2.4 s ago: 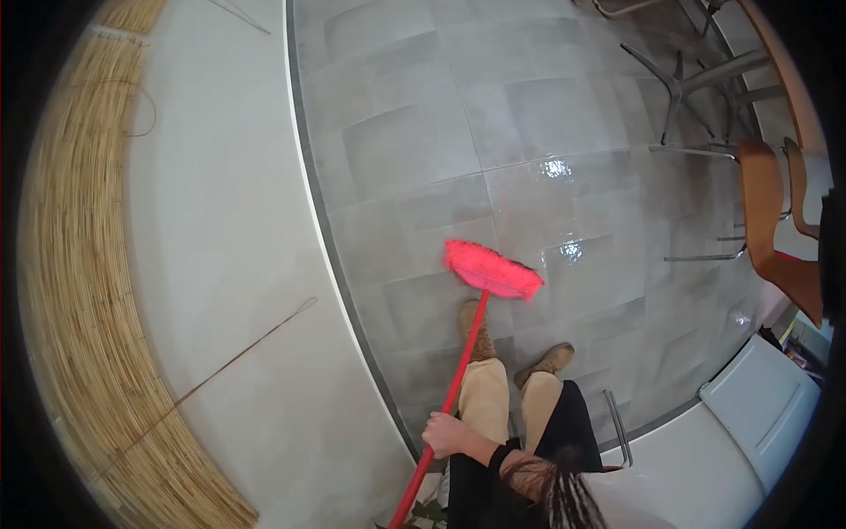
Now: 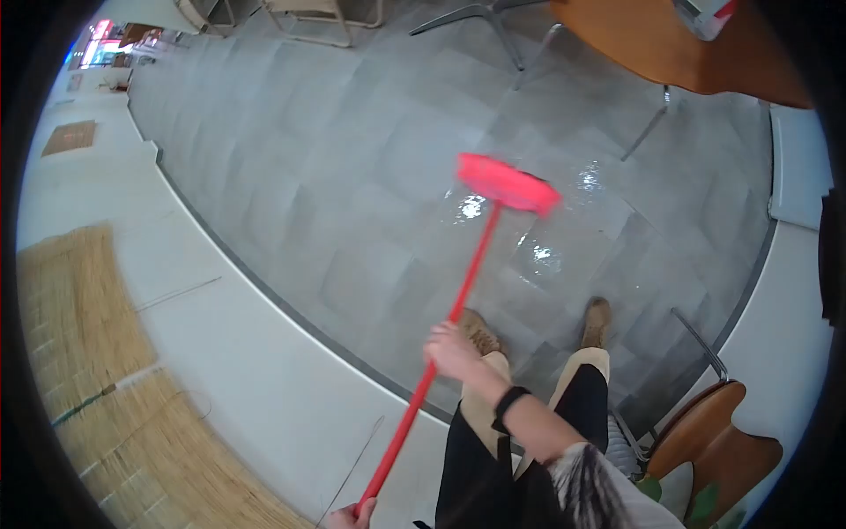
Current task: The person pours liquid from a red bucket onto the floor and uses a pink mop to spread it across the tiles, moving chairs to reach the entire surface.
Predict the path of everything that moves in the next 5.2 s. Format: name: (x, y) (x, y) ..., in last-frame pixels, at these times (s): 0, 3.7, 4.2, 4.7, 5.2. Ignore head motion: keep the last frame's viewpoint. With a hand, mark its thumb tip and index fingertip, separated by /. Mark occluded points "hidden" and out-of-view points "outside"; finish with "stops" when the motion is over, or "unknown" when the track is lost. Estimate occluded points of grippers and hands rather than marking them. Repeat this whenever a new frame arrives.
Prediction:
pink mop with red handle: (497, 209) (625, 303) (512, 281) (382, 254) (285, 233)
left hand: (369, 501)/(367, 504) (473, 516)/(463, 520) unknown
right hand: (440, 358)/(440, 358) (549, 406)/(555, 404) unknown

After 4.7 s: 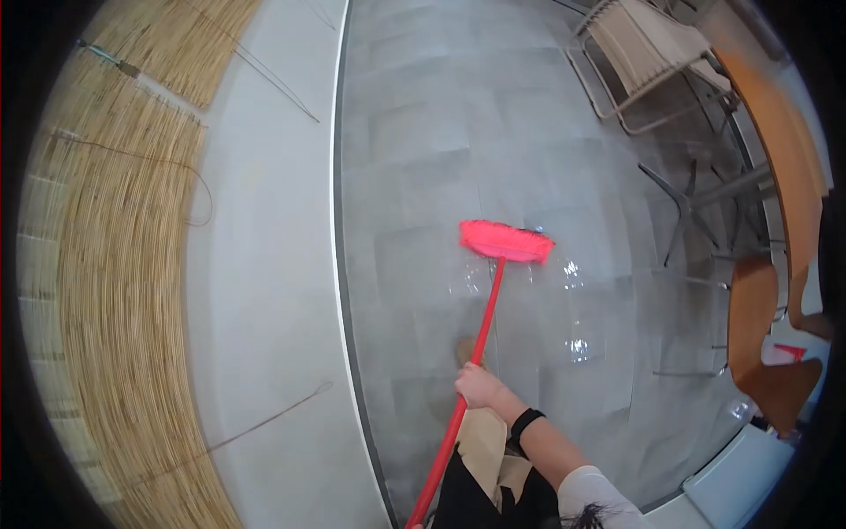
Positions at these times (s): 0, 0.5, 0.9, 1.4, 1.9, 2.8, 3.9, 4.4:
pink mop with red handle: (543, 300) (486, 194) (480, 162) (474, 139) (499, 121) (471, 96) (472, 121) (483, 100)

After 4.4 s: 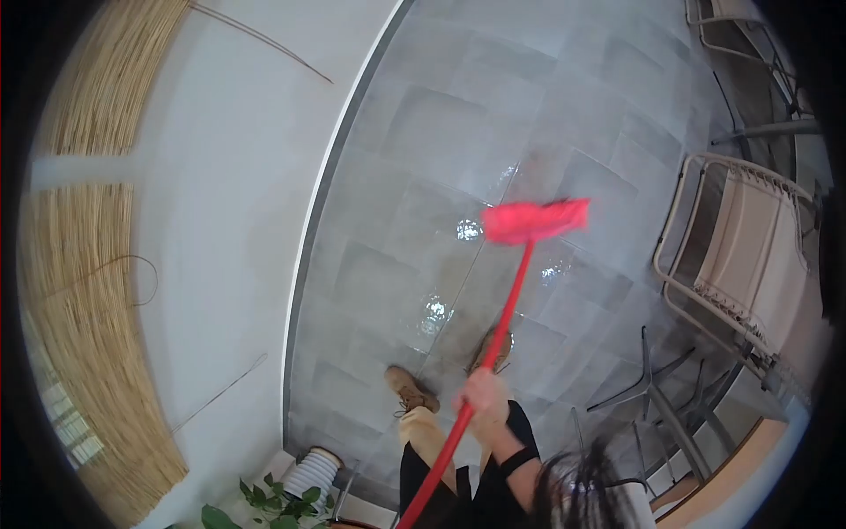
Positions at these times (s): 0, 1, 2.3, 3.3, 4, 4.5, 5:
pink mop with red handle: (530, 245) (599, 250) outside outside outside outside outside
left hand: (412, 497)/(415, 502) (389, 495)/(389, 500) outside outside outside outside outside
right hand: (474, 380)/(479, 383) (508, 362)/(516, 366) outside outside outside outside outside

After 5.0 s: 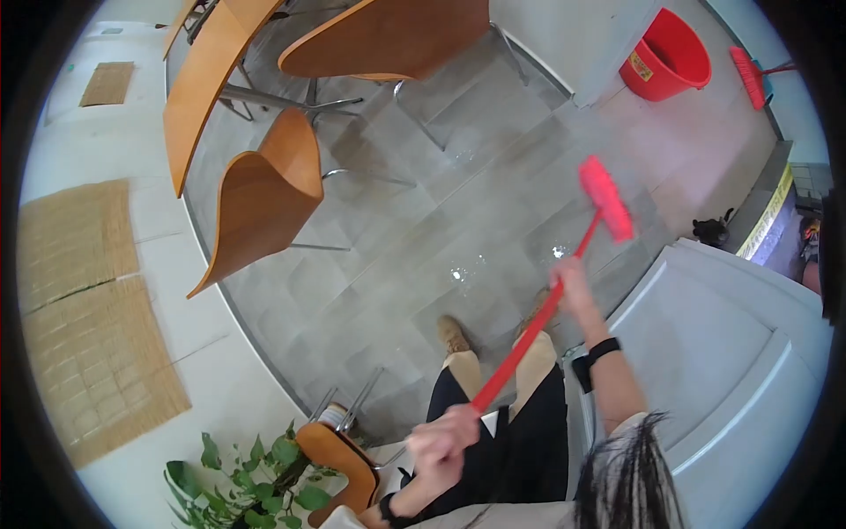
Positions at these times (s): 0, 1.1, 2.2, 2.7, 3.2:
pink mop with red handle: (598, 216) (438, 153) hidden (338, 294) (347, 297)
left hand: (450, 443)/(450, 456) (312, 386)/(328, 405) unknown
right hand: (553, 286)/(556, 283) (446, 256)/(442, 255) unknown

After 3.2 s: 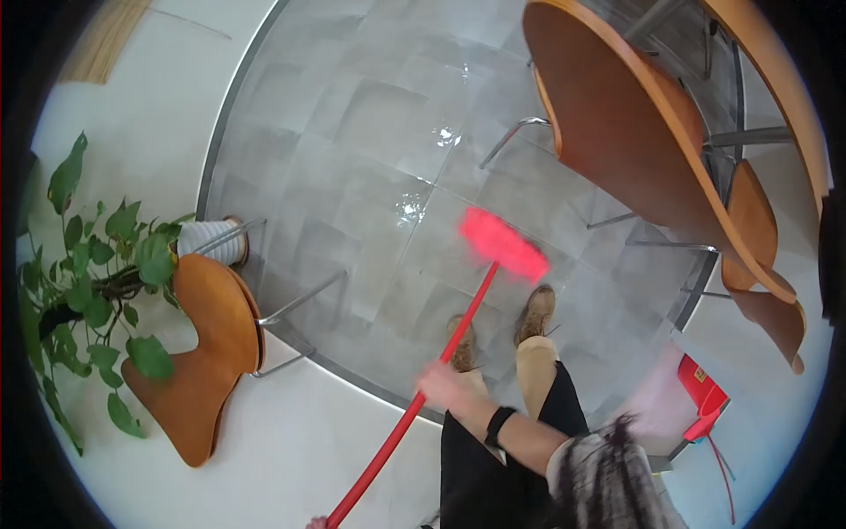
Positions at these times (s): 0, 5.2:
pink mop with red handle: (496, 264) (649, 291)
left hand: outside (410, 519)/outside
right hand: (427, 389)/(427, 387) (535, 352)/(541, 354)

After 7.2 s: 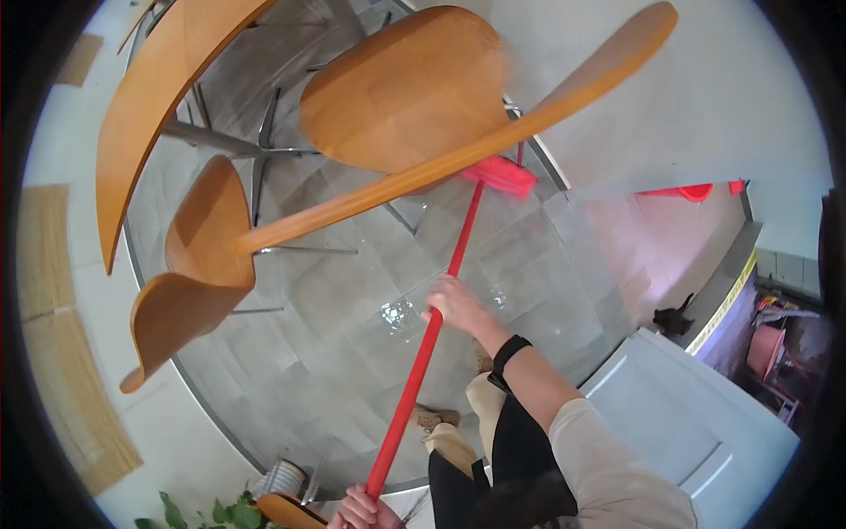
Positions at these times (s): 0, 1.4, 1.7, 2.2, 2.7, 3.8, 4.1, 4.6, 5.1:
pink mop with red handle: (480, 186) (556, 240) (662, 288) (669, 318) hidden (678, 410) (680, 401) (578, 489) (489, 528)
left hand: (336, 515)/outside (279, 502)/(279, 520) (439, 498)/(417, 519) (523, 521)/outside unknown
right hand: (425, 319)/(435, 312) (443, 339)/(454, 338) (561, 342)/(567, 343) (582, 349)/(586, 353) unknown

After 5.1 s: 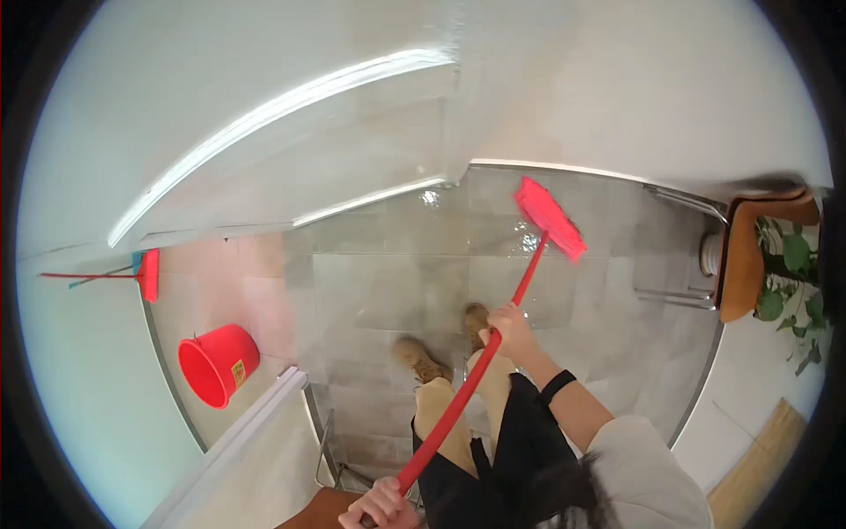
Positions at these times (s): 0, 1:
pink mop with red handle: (545, 237) (517, 214)
left hand: (326, 515)/outside (298, 525)/(308, 528)
right hand: (472, 340)/(486, 336) (423, 338)/(437, 331)

